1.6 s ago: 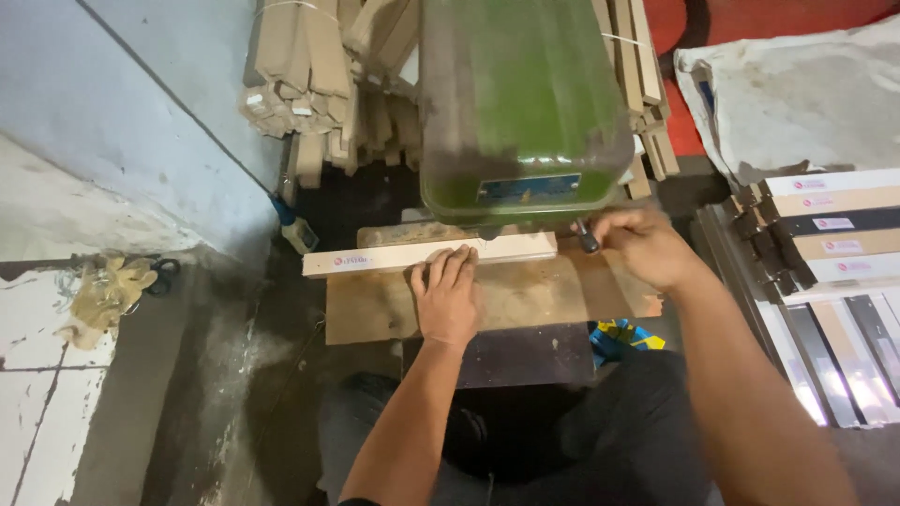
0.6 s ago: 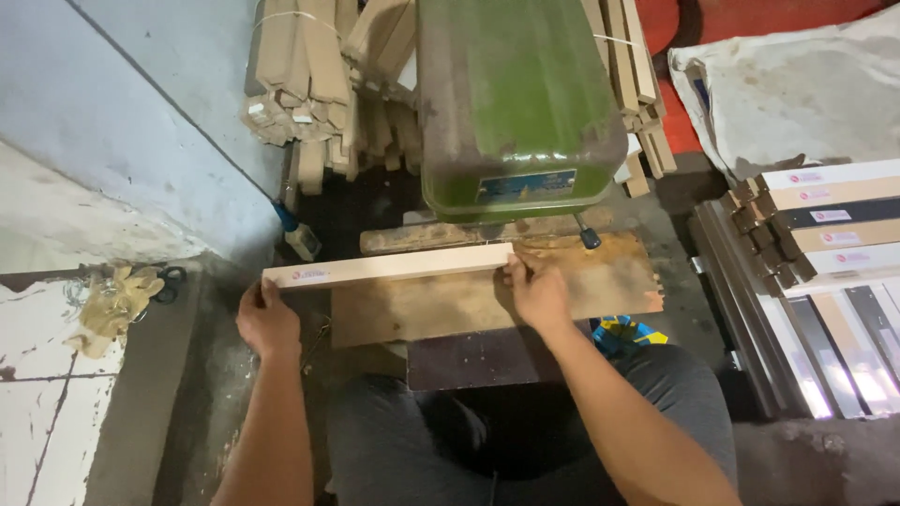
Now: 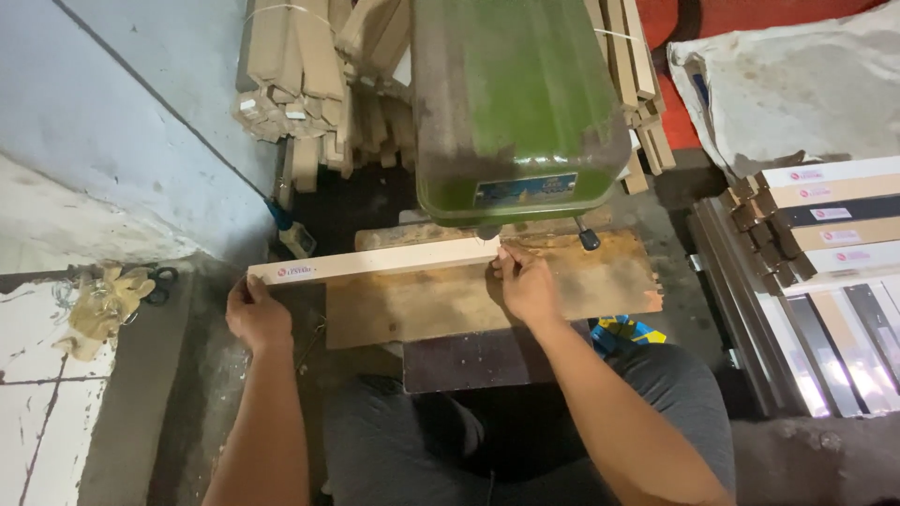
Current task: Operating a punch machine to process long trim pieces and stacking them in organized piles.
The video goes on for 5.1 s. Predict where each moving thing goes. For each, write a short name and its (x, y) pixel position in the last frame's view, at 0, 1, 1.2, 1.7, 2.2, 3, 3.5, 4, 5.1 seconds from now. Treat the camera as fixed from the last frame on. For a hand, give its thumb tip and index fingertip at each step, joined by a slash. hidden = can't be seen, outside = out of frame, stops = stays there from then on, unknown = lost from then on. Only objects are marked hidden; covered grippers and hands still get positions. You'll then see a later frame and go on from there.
black-knobbed machine feed lever: (588, 239) (575, 233) (602, 231) (591, 240) (610, 209) (620, 202) (575, 242) (605, 220) (592, 238)
left hand: (259, 279)/(254, 285) (471, 285)/(467, 254) (468, 284)/(466, 253) (470, 292)/(468, 254) (470, 291)/(468, 254) (473, 291)/(471, 256) (478, 295)/(472, 253) (474, 291)/(474, 256) (275, 284)/(268, 295)
right hand: (507, 257)/(503, 254) (558, 231)/(561, 260) (575, 202)/(568, 228) (606, 88)/(596, 76) (618, 233)/(608, 204) (621, 211)/(613, 194) (616, 120)/(616, 106) (585, 221)/(596, 188) (514, 263)/(512, 264)

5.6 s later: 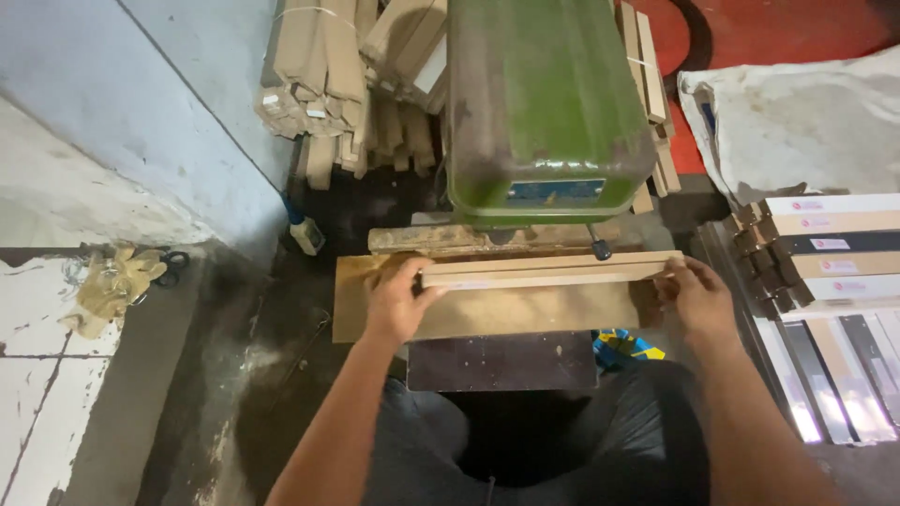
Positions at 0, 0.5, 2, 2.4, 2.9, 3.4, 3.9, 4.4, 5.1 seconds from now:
tan wood-look trim pieces: (548, 270) (566, 258) (564, 257) (564, 256) (567, 248) (565, 249) (565, 249) (569, 250) (475, 281)
black-knobbed machine feed lever: (600, 247) (600, 247) (631, 233) (599, 247) (599, 247) (589, 246) (612, 242) (594, 248) (594, 248)
left hand: (442, 288)/(430, 263) (469, 268)/(462, 246) (461, 273)/(461, 247) (461, 272)/(458, 245) (457, 262)/(456, 245) (456, 262)/(455, 248) (456, 261)/(454, 245) (456, 263)/(456, 247) (356, 293)/(351, 274)
right hand: (676, 259)/(676, 262) (689, 251)/(690, 253) (599, 239)/(592, 237) (576, 278)/(571, 271) (578, 273)/(580, 267) (594, 246)/(589, 254) (583, 222)/(579, 221) (682, 251)/(669, 220) (588, 298)/(577, 269)

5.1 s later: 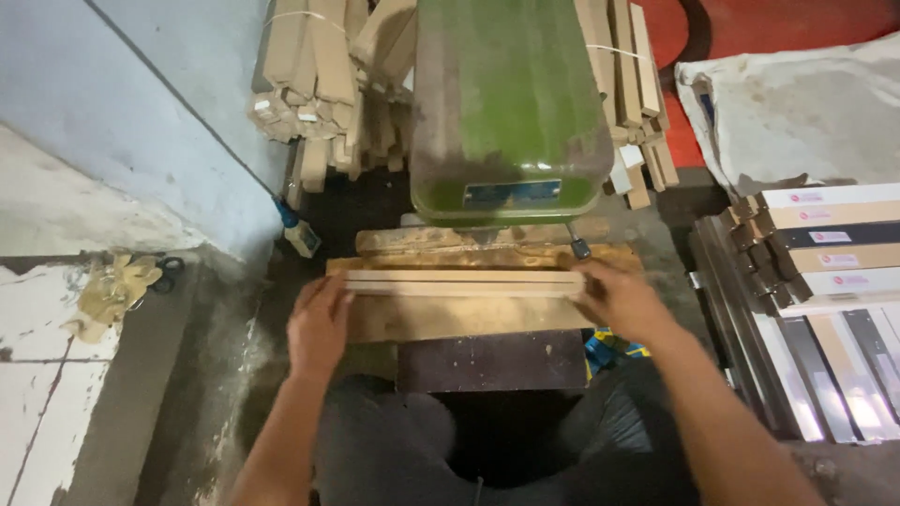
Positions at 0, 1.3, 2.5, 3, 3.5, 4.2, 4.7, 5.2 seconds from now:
tan wood-look trim pieces: (464, 282) (402, 270) (401, 267) (400, 260) (400, 261) (395, 261) (339, 283) (603, 418)
left hand: (345, 296)/(341, 277) (471, 267)/(459, 251) (468, 266)/(465, 242) (467, 260)/(463, 244) (467, 258)/(462, 245) (440, 271)/(444, 234) (412, 287)/(431, 266) (550, 408)/(609, 389)
right hand: (580, 299)/(569, 270) (593, 241)/(570, 253) (581, 244)/(570, 246) (569, 244)/(561, 245) (560, 239)/(563, 229) (629, 317)/(609, 305) (734, 461)/(709, 428) outside

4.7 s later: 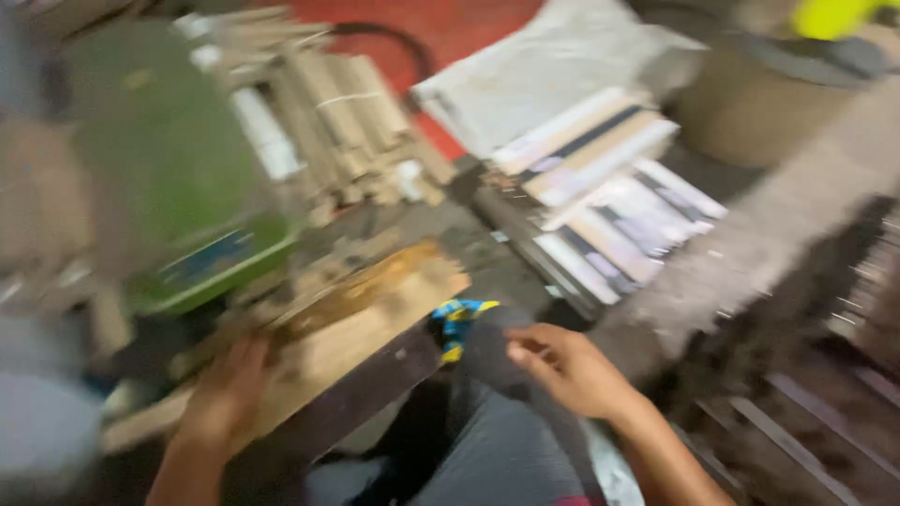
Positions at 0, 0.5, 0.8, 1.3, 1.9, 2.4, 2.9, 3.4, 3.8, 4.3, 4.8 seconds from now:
tan wood-look trim pieces: (176, 410) (429, 379) (608, 377) outside outside outside outside outside hidden hidden hidden
left hand: (252, 372)/(266, 343) (408, 398)/(435, 355) (654, 420)/(696, 387) outside outside outside outside (744, 312)/(738, 267) (555, 251)/(543, 241) (553, 223)/(543, 221) (555, 222)/(544, 226)
right hand: (514, 352)/(503, 340) (555, 465)/(544, 379) (761, 463)/(775, 401) outside outside outside outside (614, 77)/(650, 88) (567, 198)/(575, 224) (554, 206)/(557, 222) (563, 208)/(561, 220)

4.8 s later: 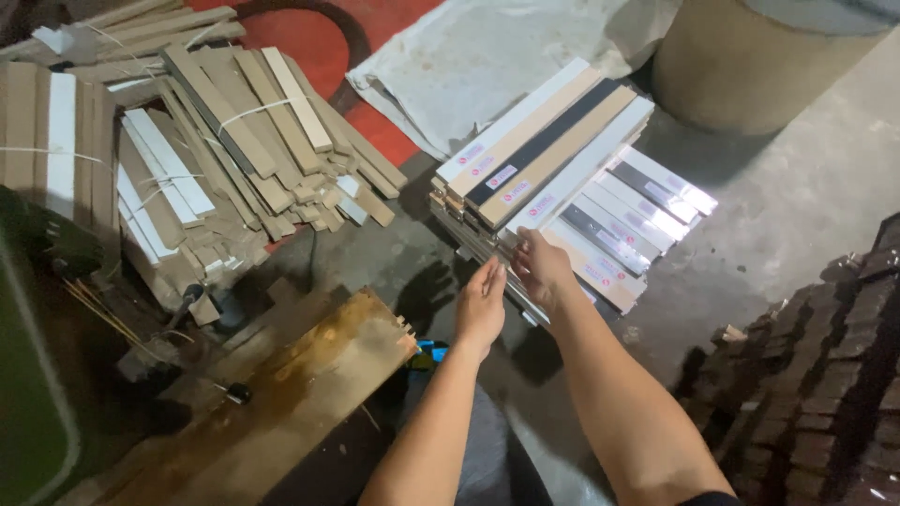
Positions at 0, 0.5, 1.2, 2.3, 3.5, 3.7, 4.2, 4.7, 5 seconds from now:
white trim pieces: (579, 166) (558, 208) (321, 435) (213, 418) (210, 422) (209, 422) (199, 428) (207, 424) (203, 421)
black-knobbed machine feed lever: (238, 392) (238, 392) (238, 392) (238, 392) (238, 392) (238, 392) (238, 392) (237, 395) (277, 344)
left hand: (503, 265)/(494, 261) (485, 286)/(488, 293) outside outside outside outside outside (224, 434)/(208, 420) (219, 436)/(210, 421)
right hand: (517, 231)/(518, 240) (490, 305)/(496, 307) (439, 329)/(465, 301) (346, 320)/(354, 305) (349, 318)/(353, 302) (347, 318)/(353, 301) (337, 325)/(348, 303) (232, 395)/(256, 400) (263, 348)/(278, 362)

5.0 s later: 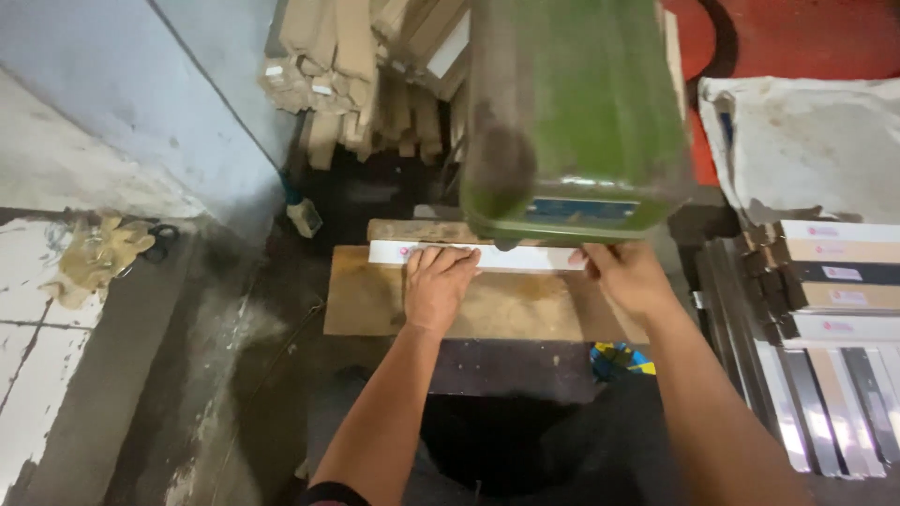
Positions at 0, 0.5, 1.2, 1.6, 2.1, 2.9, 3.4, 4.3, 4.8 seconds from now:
white trim pieces: (495, 257) (498, 258) (496, 261) (497, 260) (500, 261) (500, 262) (505, 263) (556, 263) (556, 263)
black-knobbed machine feed lever: (605, 253) (644, 252) (641, 249) (639, 249) (689, 205) (632, 242) (607, 261) stops
left hand: (480, 274)/(480, 260) (479, 271)/(478, 257) (478, 274)/(477, 257) (479, 275)/(478, 259) (468, 275)/(479, 261) (479, 274)/(478, 261) (404, 269)/(384, 254) (427, 262)/(432, 264) (428, 261)/(426, 261)
right hand: (595, 247)/(586, 265) (600, 162)/(592, 159) (646, 273)/(647, 247) (639, 273)/(643, 249) (673, 213)/(683, 194) (611, 236)/(602, 228) (623, 271)/(630, 274) (683, 271)/(674, 291) (688, 266)/(680, 287)

